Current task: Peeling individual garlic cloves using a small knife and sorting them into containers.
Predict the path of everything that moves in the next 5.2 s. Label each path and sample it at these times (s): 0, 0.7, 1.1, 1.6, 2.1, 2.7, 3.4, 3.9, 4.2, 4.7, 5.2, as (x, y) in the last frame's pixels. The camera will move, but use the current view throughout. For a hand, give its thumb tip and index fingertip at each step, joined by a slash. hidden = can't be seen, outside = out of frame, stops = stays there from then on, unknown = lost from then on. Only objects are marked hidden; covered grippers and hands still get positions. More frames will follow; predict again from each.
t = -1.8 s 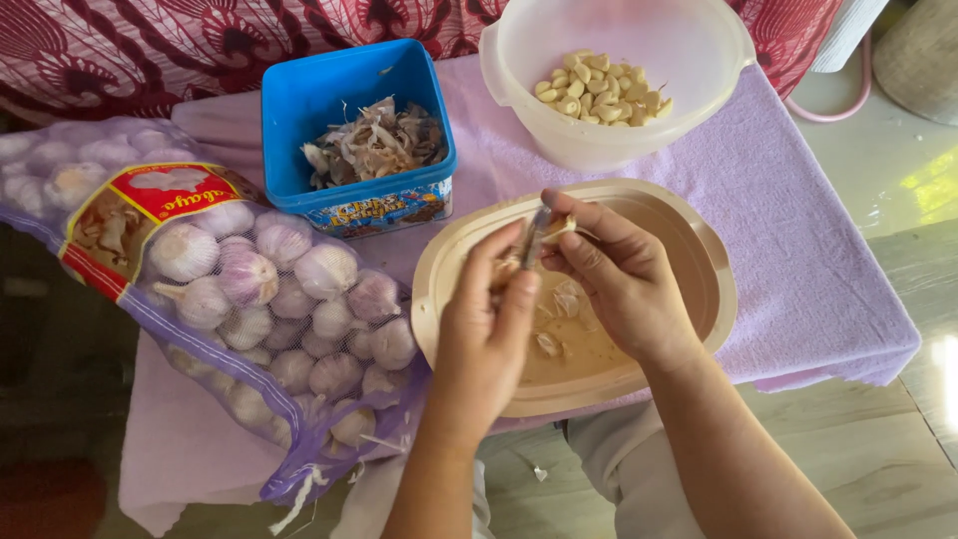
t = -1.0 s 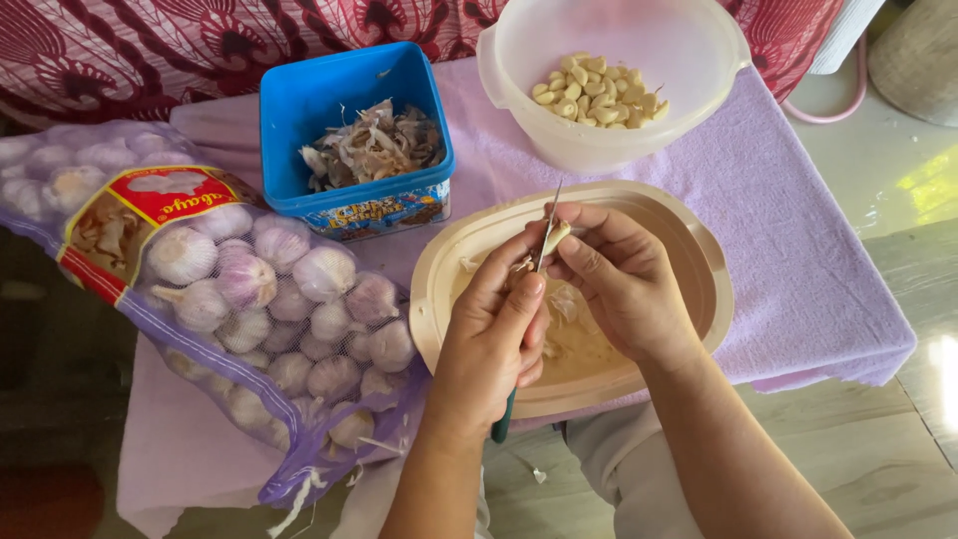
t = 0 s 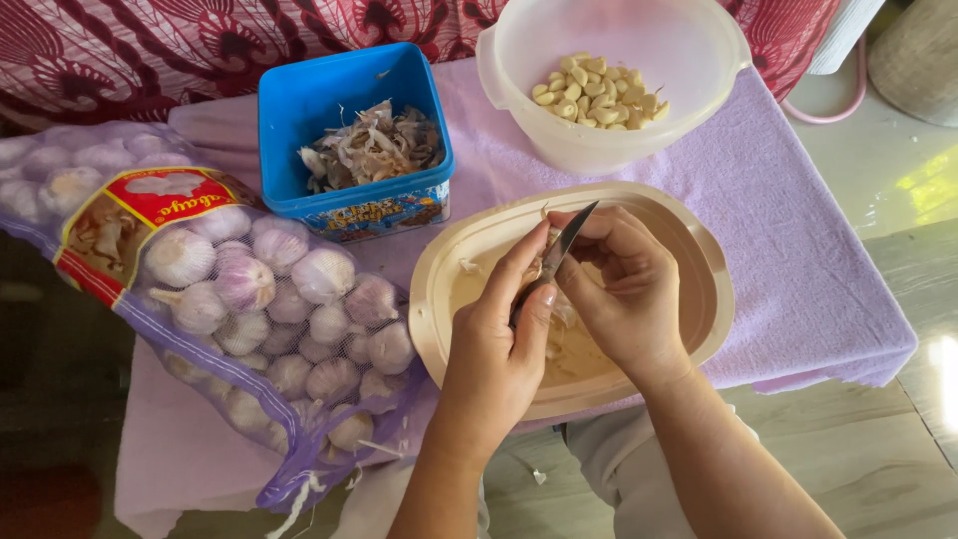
small paring knife with dark green handle: (534, 287) (532, 286) (532, 299) (495, 297) (544, 301) (533, 306) (521, 334) (505, 317) (488, 307) (482, 297) (488, 294)
plump garlic clove: (557, 241) (552, 241) (553, 244) (580, 222) (577, 226) (555, 231) (582, 221) hidden hidden hidden hidden
small garlic clove: hidden hidden hidden hidden hidden hidden hidden hidden hidden (546, 263) (533, 219)
left hand: (547, 290)/(547, 224) (540, 283)/(542, 227) (542, 275)/(544, 228) (491, 264)/(491, 217) (561, 287)/(554, 216) (537, 282)/(544, 226) (544, 308)/(559, 242) (513, 301)/(524, 292) (498, 294)/(504, 258) (492, 284)/(496, 242) (509, 285)/(503, 225)
right hand: (547, 252)/(552, 221) (535, 254)/(552, 235) (543, 256)/(563, 229) (584, 235)/(585, 203) (579, 234)/(579, 210) (579, 231)/(562, 216) (612, 209)/(583, 208) unknown

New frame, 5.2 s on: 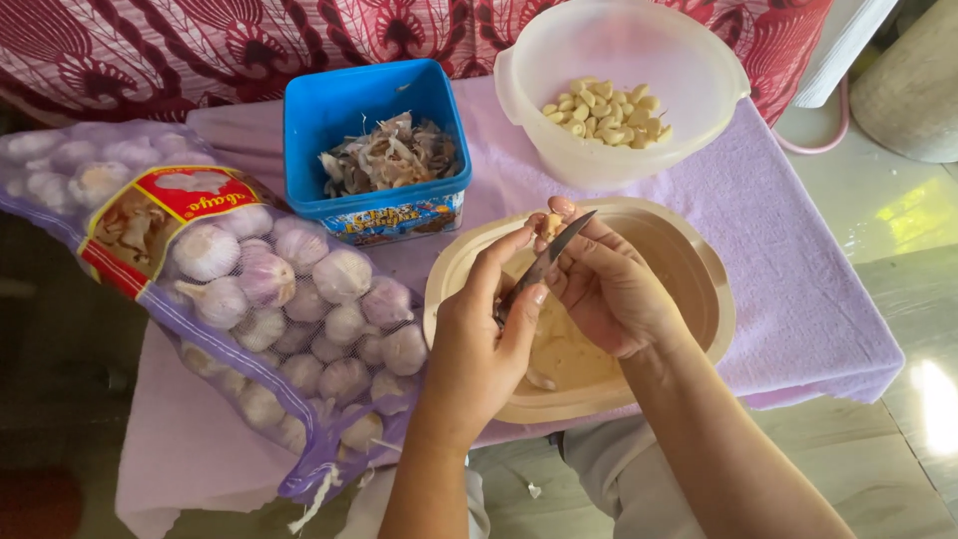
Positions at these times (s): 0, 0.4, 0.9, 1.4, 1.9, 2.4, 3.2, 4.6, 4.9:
small paring knife with dark green handle: (513, 295) (530, 290) (533, 293) (540, 283) (544, 294) (517, 282) (529, 291) (550, 293) (552, 297)
small garlic clove: (551, 228) (558, 237) (559, 240) (560, 246) (562, 243) (554, 257) (567, 246) stops
left hand: (534, 288)/(530, 231) (551, 281)/(555, 221) (552, 279)/(553, 230) (551, 271)/(553, 237) (559, 286)/(558, 236) (525, 274)/(531, 236) (544, 285)/(545, 253) (564, 293)/(565, 239) (565, 290)/(570, 242)
right hand: (563, 237)/(551, 203) (570, 248)/(556, 213) (566, 251)/(554, 225) (566, 250)/(555, 233) (571, 254)/(548, 220) (572, 259)/(548, 225) (581, 242)/(574, 223) (591, 245)/(564, 226) (587, 248)/(563, 227)

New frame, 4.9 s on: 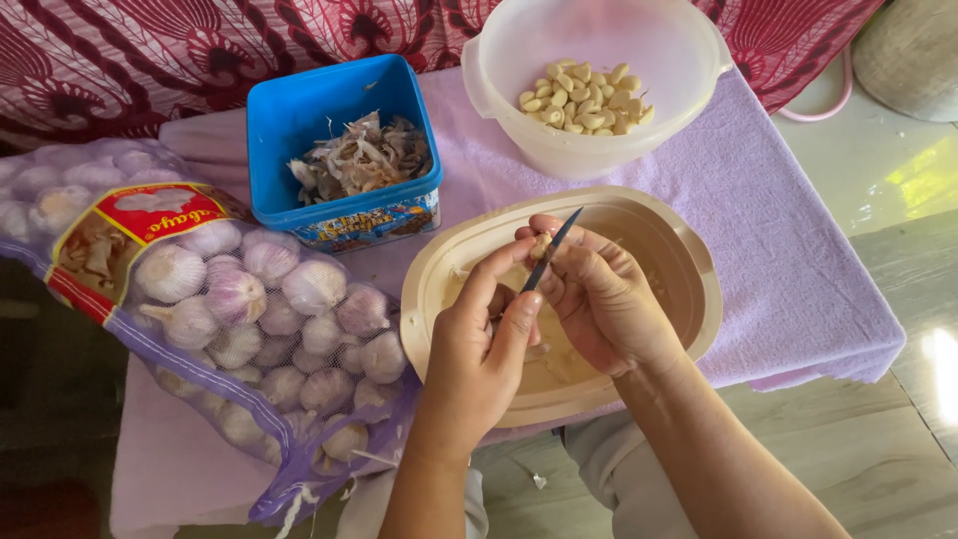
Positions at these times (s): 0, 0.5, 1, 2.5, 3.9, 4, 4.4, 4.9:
small paring knife with dark green handle: (519, 301) (518, 304) (512, 303) (503, 297) (502, 315) (503, 314) (499, 313) (461, 304)
left hand: (531, 294)/(536, 242) (533, 300)/(527, 237) (532, 301)/(528, 241) (510, 288)/(514, 243) (512, 296)/(523, 240) (514, 297)/(520, 238) (506, 293)/(514, 235) (467, 279)/(464, 223)
right hand: (559, 245)/(534, 224) (554, 250)/(532, 223) (557, 250)/(532, 223) (539, 272)/(539, 227) (551, 247)/(542, 227) (552, 245)/(540, 227) (546, 251)/(542, 230) (583, 129)/(563, 88)

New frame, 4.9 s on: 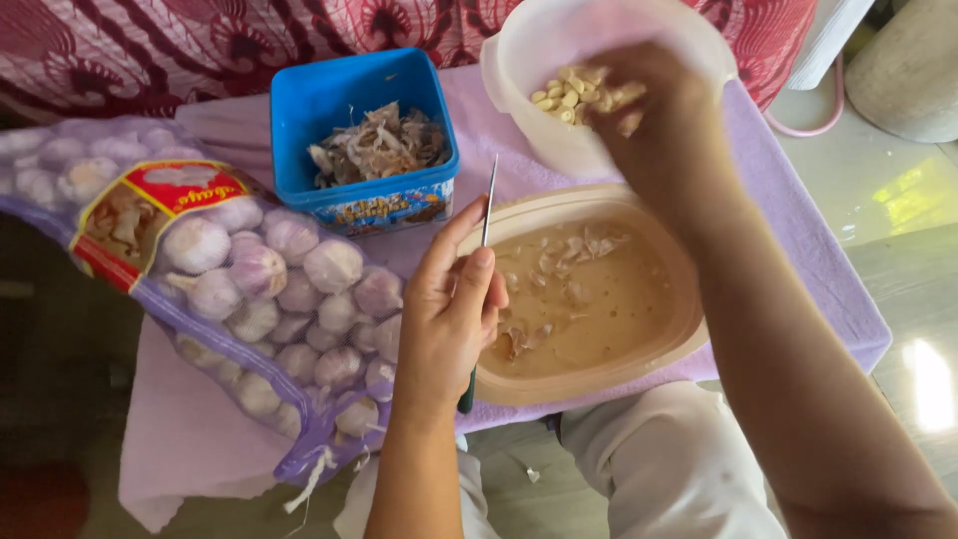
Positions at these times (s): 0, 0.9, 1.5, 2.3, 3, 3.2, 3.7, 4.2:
right hand: (599, 120)/(583, 79) (541, 265)/(542, 263) (549, 262)/(542, 253) (551, 260)/(545, 247) (505, 364)/(516, 357) (535, 285)/(537, 282) (556, 256)/(551, 250) (548, 282)/(541, 281)

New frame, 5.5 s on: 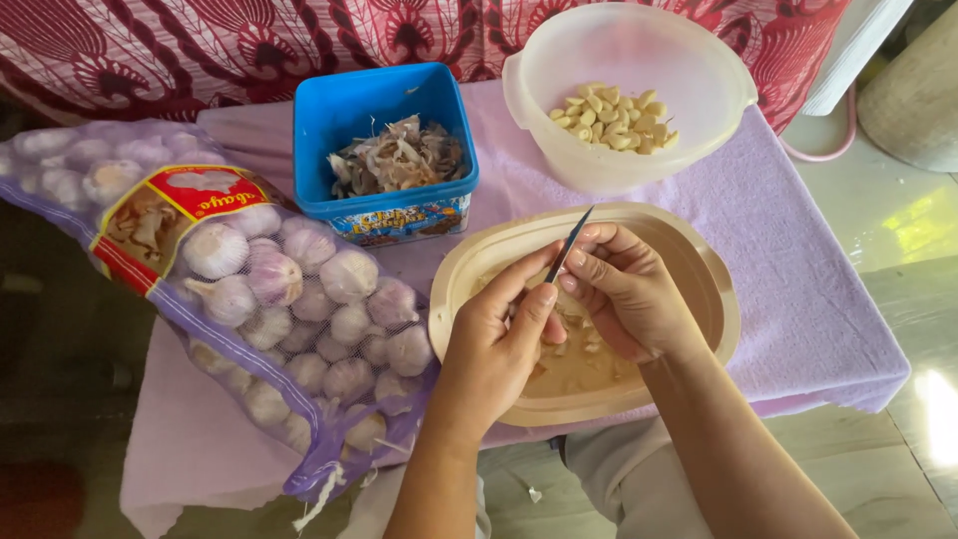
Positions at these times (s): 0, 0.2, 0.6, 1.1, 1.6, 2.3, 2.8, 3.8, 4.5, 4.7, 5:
small paring knife with dark green handle: (537, 296) (547, 306) (548, 299) (547, 301) (551, 298) (555, 303) (562, 303) (564, 304) (561, 308) stops
left hand: (548, 292)/(557, 244) (558, 291)/(568, 243) (564, 294)/(567, 242) (566, 293)/(576, 237) (565, 288)/(570, 245) (566, 289)/(570, 245) (575, 292)/(581, 246) (571, 282)/(577, 245) (571, 291)/(564, 236) (575, 296)/(577, 243) (574, 297)/(582, 250)

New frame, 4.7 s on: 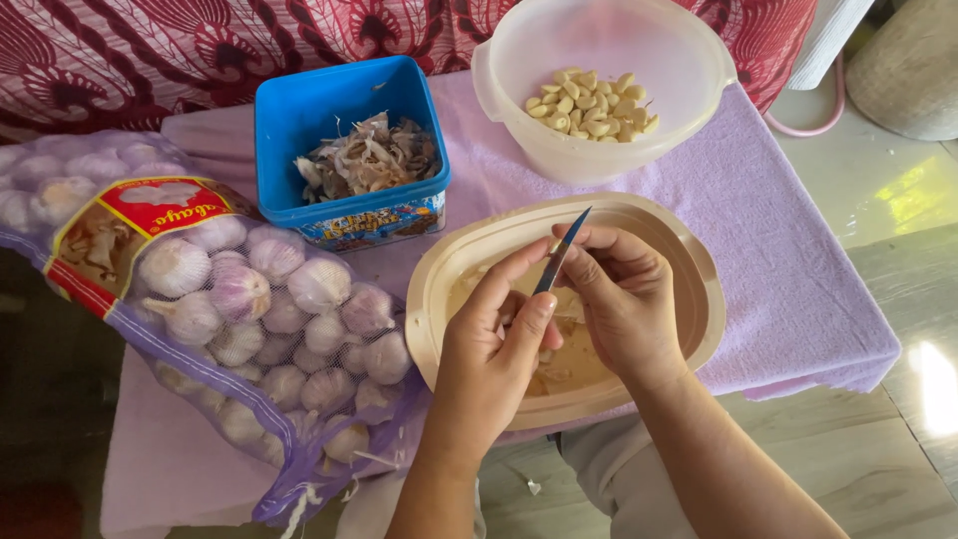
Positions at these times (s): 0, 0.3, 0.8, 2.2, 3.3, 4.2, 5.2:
small paring knife with dark green handle: (531, 307) (527, 306) (533, 316) (510, 315) (477, 319) (450, 300) (367, 270)
tiny slender garlic clove: (563, 250) (563, 251) (563, 252) (611, 181) hidden hidden hidden
clump of wet garlic skins: hidden hidden hidden (569, 323) (530, 359) (514, 277) (359, 147)
left hand: (548, 297)/(548, 241) (545, 299)/(554, 248) (541, 294)/(561, 250) (521, 287)/(526, 240) (493, 303)/(504, 259) (462, 284)/(458, 232) (361, 266)/(344, 220)
right hand: (565, 250)/(563, 234) (563, 254)/(560, 231) (576, 256)/(568, 242) (610, 174)/(606, 191) (528, 366)/(531, 345) (520, 274)/(511, 261) (402, 141)/(337, 114)

